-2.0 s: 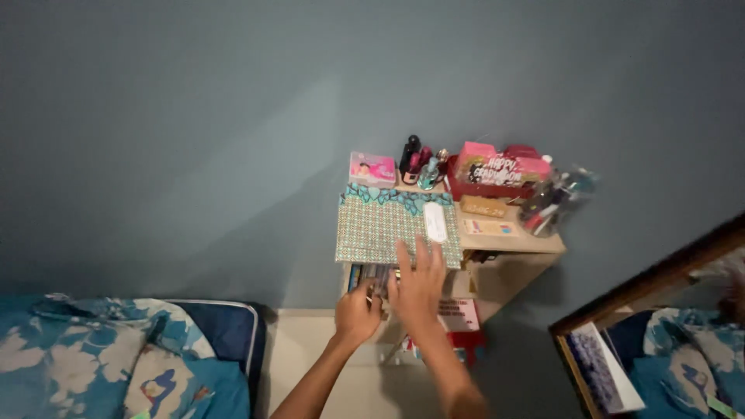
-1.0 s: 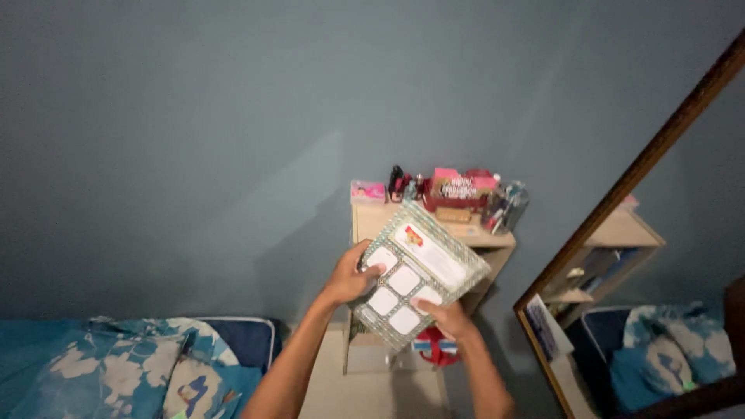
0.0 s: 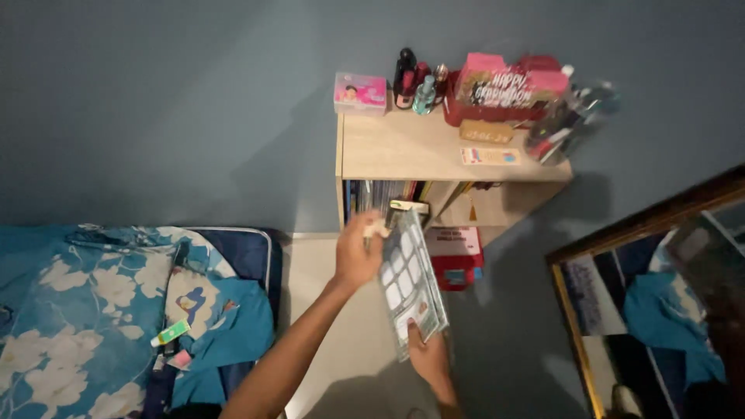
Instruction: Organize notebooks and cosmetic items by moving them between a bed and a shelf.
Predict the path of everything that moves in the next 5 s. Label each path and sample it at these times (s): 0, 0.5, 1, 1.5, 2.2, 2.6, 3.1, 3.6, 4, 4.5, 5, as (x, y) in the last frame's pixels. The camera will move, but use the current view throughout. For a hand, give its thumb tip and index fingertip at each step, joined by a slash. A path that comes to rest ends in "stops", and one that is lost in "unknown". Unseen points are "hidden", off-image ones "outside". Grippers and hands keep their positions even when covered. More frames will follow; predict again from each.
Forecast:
green patterned notebooks: (413, 283) (411, 274) (387, 246) (389, 217) hidden hidden hidden hidden hidden hidden hidden
left hand: (380, 234)/(381, 215) (375, 188)/(388, 175) (379, 191)/(371, 177) (381, 233)/(373, 217) (368, 224)/(363, 199) (384, 209)/(383, 182) (376, 204)/(374, 186) (379, 211)/(373, 190) (379, 289)/(369, 248) (332, 309)/(312, 265) (316, 214)/(305, 176)
right hand: (412, 321)/(421, 306) (400, 305)/(411, 306) (382, 292)/(399, 264) (383, 228)/(391, 219) (365, 181)/(372, 174) (384, 191)/(392, 181) (410, 190)/(411, 183) (408, 187)/(407, 178) (389, 220)/(401, 194) (363, 201)/(360, 186) (348, 179)/(352, 149)

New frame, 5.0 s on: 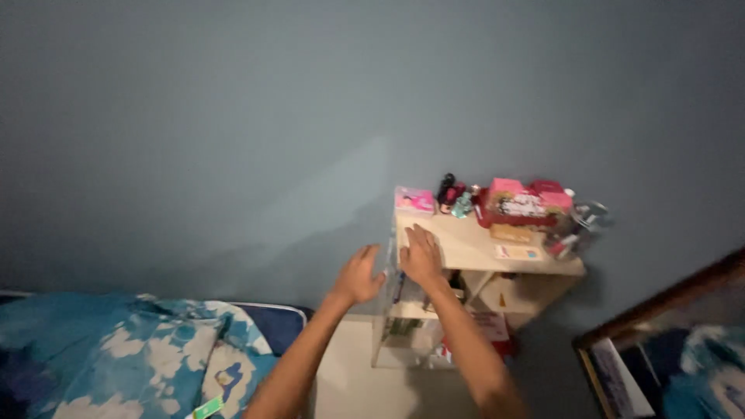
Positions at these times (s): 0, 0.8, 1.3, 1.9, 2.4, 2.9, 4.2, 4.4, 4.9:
left hand: (382, 273)/(376, 244) (408, 226)/(402, 200) (506, 188)/(501, 162) (506, 193)/(506, 184) (500, 201)/(502, 186) (448, 212)/(441, 198) outside outside outside
right hand: (404, 249)/(409, 228) (420, 232)/(420, 212) (514, 231)/(516, 229) (512, 239)/(515, 233) (525, 242)/(526, 237) (464, 239)/(457, 230) outside outside outside

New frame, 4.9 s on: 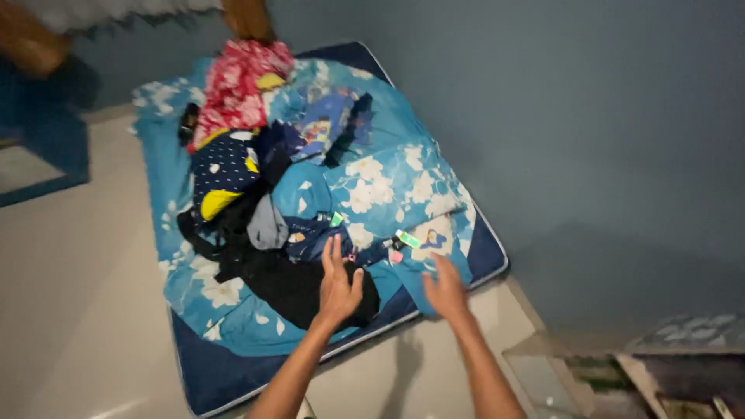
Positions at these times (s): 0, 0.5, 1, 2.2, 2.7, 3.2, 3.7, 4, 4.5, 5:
green tube with yellow striped end: (336, 220) (336, 220) (336, 220) (334, 238) (353, 221) (427, 205) (630, 316) outside outside outside
small pink perfume bottle: (352, 258) (352, 258) (352, 258) hidden (377, 228) (444, 221) (629, 339) outside outside outside
left hand: (359, 269)/(334, 235) (347, 269)/(337, 241) (345, 245)/(344, 233) (340, 241)/(339, 239) (355, 224)/(358, 217) (423, 207)/(435, 191) (603, 304)/(628, 290) (734, 379)/outside outside outside
right hand: (430, 273)/(435, 253) (363, 267)/(368, 250) (358, 263)/(363, 248) (353, 260)/(358, 252) (371, 228)/(381, 214) (450, 215)/(455, 192) (626, 331)/(662, 314) outside outside outside

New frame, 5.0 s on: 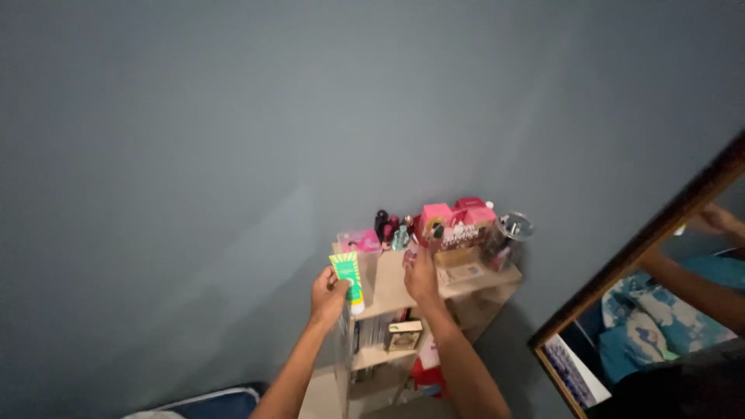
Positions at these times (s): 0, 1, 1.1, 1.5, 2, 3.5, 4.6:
green tube with yellow striped end: (348, 280) (336, 271) (338, 271) (341, 269) stops
small pink perfume bottle: (412, 253) (395, 252) (396, 254) (399, 253) (401, 254) hidden hidden
left hand: (347, 282)/(350, 269) (340, 269)/(337, 259) (343, 274)/(337, 261) (343, 277)/(333, 257) (348, 277)/(333, 262) (331, 348)/(322, 336) outside
right hand: (409, 260)/(414, 243) (385, 260)/(404, 251) (386, 260)/(404, 253) (388, 263)/(404, 262) (389, 266)/(402, 272) (338, 331)/(348, 332) outside

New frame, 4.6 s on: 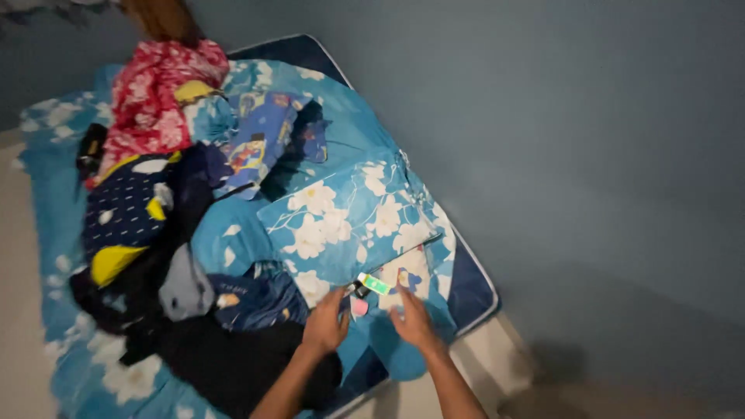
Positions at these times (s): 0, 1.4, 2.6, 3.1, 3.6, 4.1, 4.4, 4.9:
green tube with white cap: (374, 284) (371, 279) (431, 253) (533, 317) outside outside outside outside
black bottle: (362, 290) (361, 284) (402, 263) (490, 383) outside outside outside outside
round pink jar: (359, 307) (366, 301) (359, 257) (350, 330) outside outside outside outside
clear spray bottle with black nozzle: (350, 289) hidden (386, 239) (399, 325) outside outside outside outside
left hand: (346, 312)/(341, 287) (369, 308)/(355, 285) (387, 271)/(376, 249) (361, 366)/(395, 308) outside/(639, 417) outside outside outside
right hand: (392, 307)/(398, 283) (360, 295)/(367, 283) (403, 268)/(405, 251) (476, 349)/(487, 304) outside/(689, 412) outside outside outside

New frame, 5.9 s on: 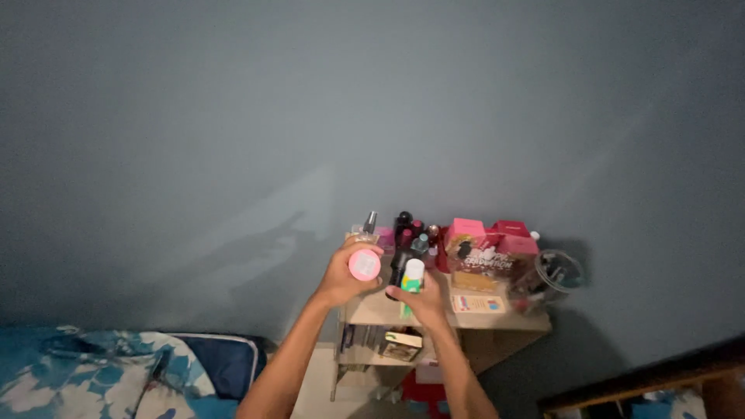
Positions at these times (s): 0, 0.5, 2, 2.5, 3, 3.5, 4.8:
green tube with white cap: (411, 283) (401, 261) (401, 268) (394, 260) (395, 250) (378, 257) (378, 257)
black bottle: (398, 274) (408, 242) (367, 275) (365, 273) (366, 271) (400, 269) hidden
round pink jar: (364, 264) (365, 283) (317, 270) (315, 273) (316, 273) (332, 274) (381, 299)
clear spray bottle with black nozzle: (367, 229) (367, 248) (317, 247) (317, 252) (319, 251) (328, 251) (396, 268)
left hand: (379, 283)/(380, 256) (376, 297)/(379, 271) (343, 278)/(333, 257) (338, 279)/(328, 260) (340, 278)/(329, 259) (358, 281)/(347, 264) (397, 319)/(395, 295)
right hand: (389, 290)/(398, 275) (407, 267)/(413, 256) (410, 268)/(407, 253) (403, 257)/(393, 248) (396, 253)/(397, 229) (400, 271)/(404, 256) (400, 253)/(401, 251)

